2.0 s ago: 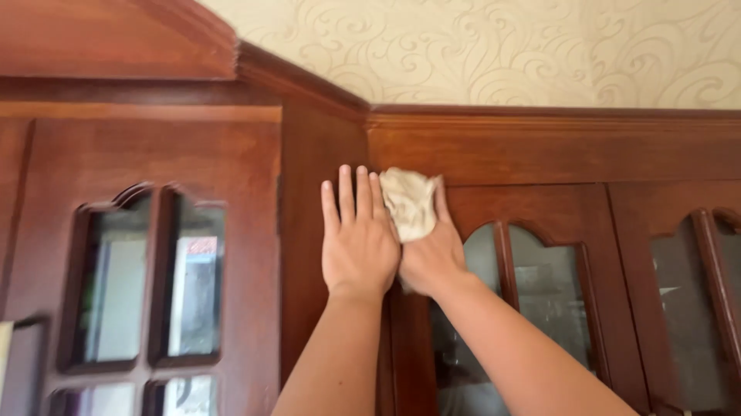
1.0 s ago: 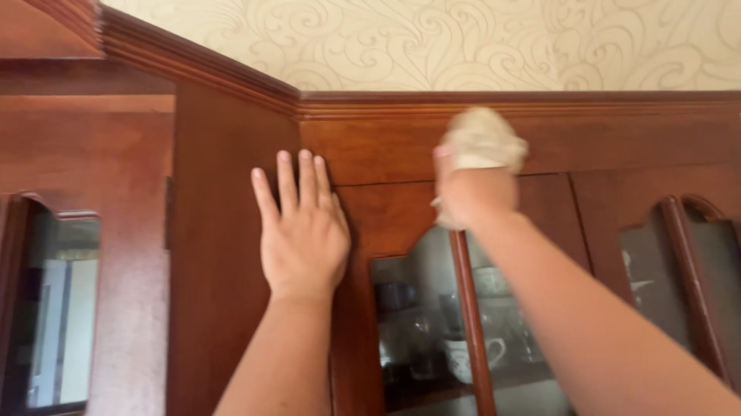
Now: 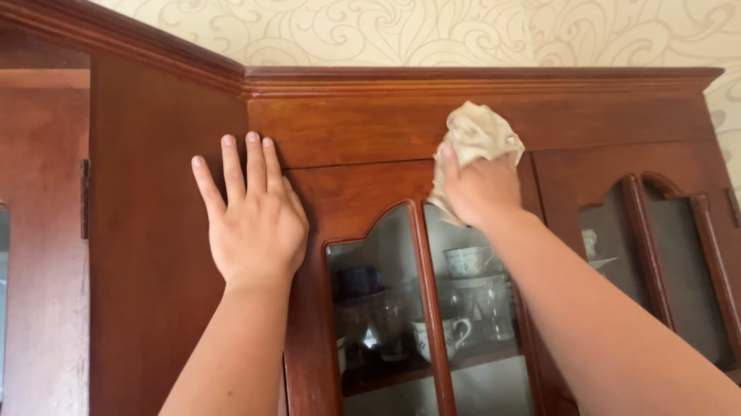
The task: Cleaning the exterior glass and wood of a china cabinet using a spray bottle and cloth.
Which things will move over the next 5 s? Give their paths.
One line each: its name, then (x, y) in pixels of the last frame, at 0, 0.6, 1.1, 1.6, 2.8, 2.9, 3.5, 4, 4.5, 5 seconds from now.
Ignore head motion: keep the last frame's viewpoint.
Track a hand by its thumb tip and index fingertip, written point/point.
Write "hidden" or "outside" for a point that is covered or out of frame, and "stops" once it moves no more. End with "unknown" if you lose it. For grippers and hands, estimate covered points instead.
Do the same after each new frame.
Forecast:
beige cloth: (479, 136) (411, 193) (369, 364) (388, 313) (388, 314) (390, 315) (450, 408) (407, 300) (445, 259) (470, 306)
left hand: (285, 183)/(262, 136) (290, 185)/(265, 141) (302, 238)/(275, 195) (311, 266)/(286, 219) (313, 276)/(288, 231) (313, 278)/(290, 231) (316, 275)/(294, 227) (342, 303)/(318, 252) (343, 309)/(322, 259) (342, 308)/(322, 258)
right hand: (446, 151)/(457, 125) (374, 220)/(380, 196) (325, 415)/(332, 358) (348, 329)/(367, 284) (358, 350)/(367, 300) (359, 338)/(372, 305) (424, 415)/(428, 387) (382, 322)/(388, 281) (395, 267)/(416, 255) (418, 300)/(448, 285)

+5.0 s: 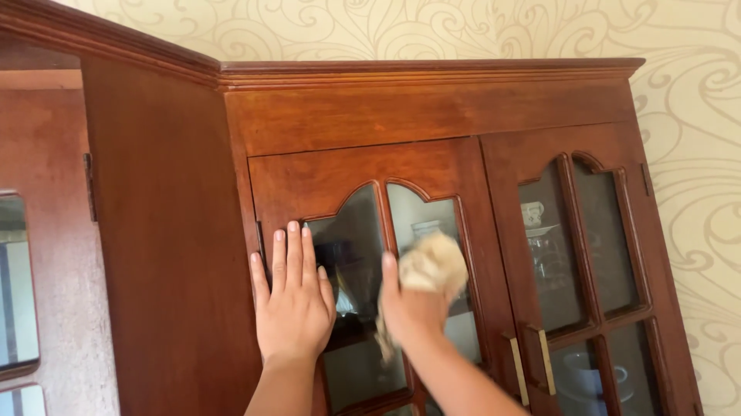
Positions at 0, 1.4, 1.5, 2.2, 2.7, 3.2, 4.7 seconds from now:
beige cloth: (432, 266) (415, 225) (432, 257) (463, 315) (463, 377) (454, 399) (455, 335)
right hand: (388, 263)/(413, 250) (381, 241)/(399, 247) (397, 269)/(415, 240) (431, 339)/(442, 306) (418, 379)/(435, 376) outside/(443, 383) (413, 370)/(456, 321)

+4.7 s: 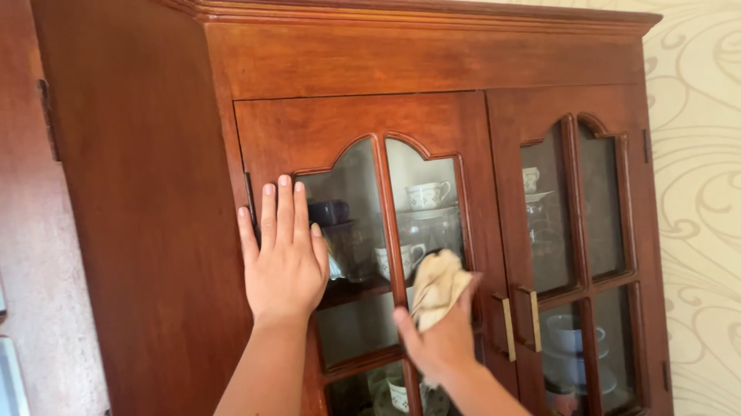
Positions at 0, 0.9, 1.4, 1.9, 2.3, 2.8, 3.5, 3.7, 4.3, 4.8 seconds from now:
beige cloth: (439, 287) (461, 122) (444, 100) (336, 119) (371, 39) (376, 72) (363, 37) (222, 43) (190, 42) (257, 82)
left hand: (316, 229)/(295, 183) (314, 220)/(296, 175) (317, 215)/(297, 170) (297, 199)/(271, 153) (297, 154)/(272, 104) (281, 168)/(256, 114) (278, 156)/(245, 104) (287, 166)/(259, 125) (205, 150)/(208, 141) (158, 110)/(123, 33)
right hand: (395, 317)/(441, 274) (410, 116)/(453, 95) (403, 97)/(432, 75) (320, 143)/(335, 135) (327, 54)/(363, 31) (346, 80)/(355, 58) (325, 45)/(355, 24) (195, 71)/(210, 26) (165, 44)/(184, 79) (247, 129)/(242, 91)

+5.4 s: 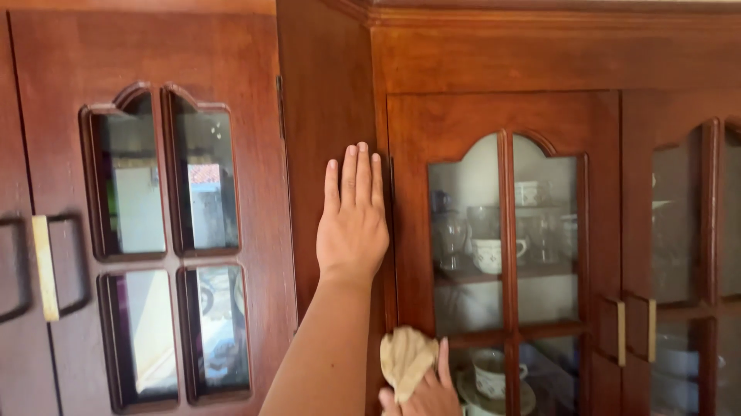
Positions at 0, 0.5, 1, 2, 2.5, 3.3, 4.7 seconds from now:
beige cloth: (408, 358) (417, 268) (443, 228) (498, 363) (470, 364) (461, 364) (479, 282)
left hand: (367, 203)/(373, 154) (410, 273)/(396, 226) (410, 293)/(391, 248) (427, 332)/(406, 285) (437, 395)/(416, 344) (437, 397)/(416, 345) (425, 298)/(411, 255)
right hand: (385, 383)/(388, 338) (371, 313)/(387, 254) (418, 256)/(429, 231) (478, 386)/(478, 360) (460, 386)/(463, 366) (449, 385)/(469, 364) (455, 307)/(466, 282)

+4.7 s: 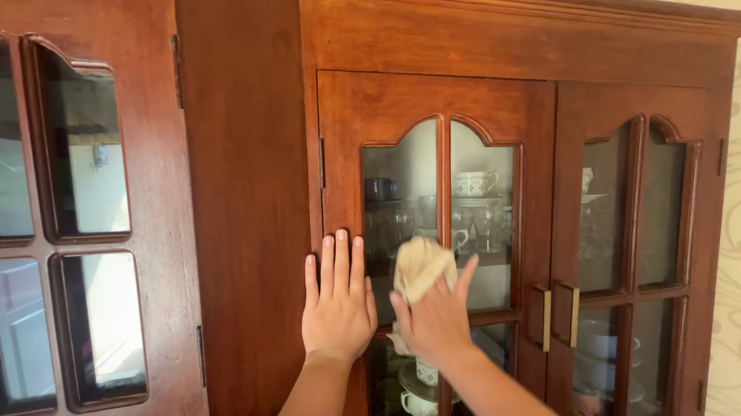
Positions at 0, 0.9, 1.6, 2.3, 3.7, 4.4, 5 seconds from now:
beige cloth: (423, 267) (412, 168) (411, 254) (478, 340) (529, 205) (538, 183) (417, 107)
right hand: (397, 292)/(411, 268) (381, 182)/(395, 166) (391, 287)/(396, 291) (456, 356)/(465, 330) (480, 214)/(516, 208) (491, 185)/(530, 168) (388, 142)/(413, 129)

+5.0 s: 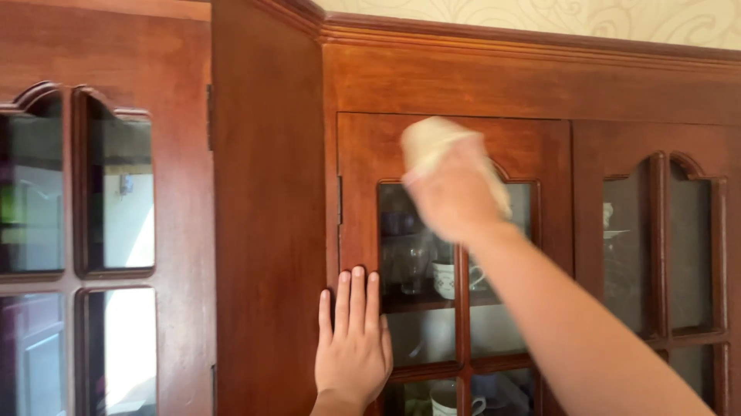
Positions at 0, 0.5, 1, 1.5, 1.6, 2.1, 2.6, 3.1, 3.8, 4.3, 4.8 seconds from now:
beige cloth: (433, 146) (437, 137) (412, 133) (401, 253) (401, 281) outside outside outside outside outside outside
left hand: (381, 321)/(368, 275) (379, 168)/(364, 122) (380, 168)/(362, 122) (376, 235)/(364, 186) (377, 257)/(377, 205) (364, 283)/(385, 243) (386, 302)/(372, 254) (382, 314)/(366, 267) outside outside outside
right hand: (406, 178)/(429, 165) (422, 172)/(441, 155) (401, 166)/(400, 133) (385, 269)/(385, 229) (388, 293)/(384, 254) outside outside outside outside outside outside

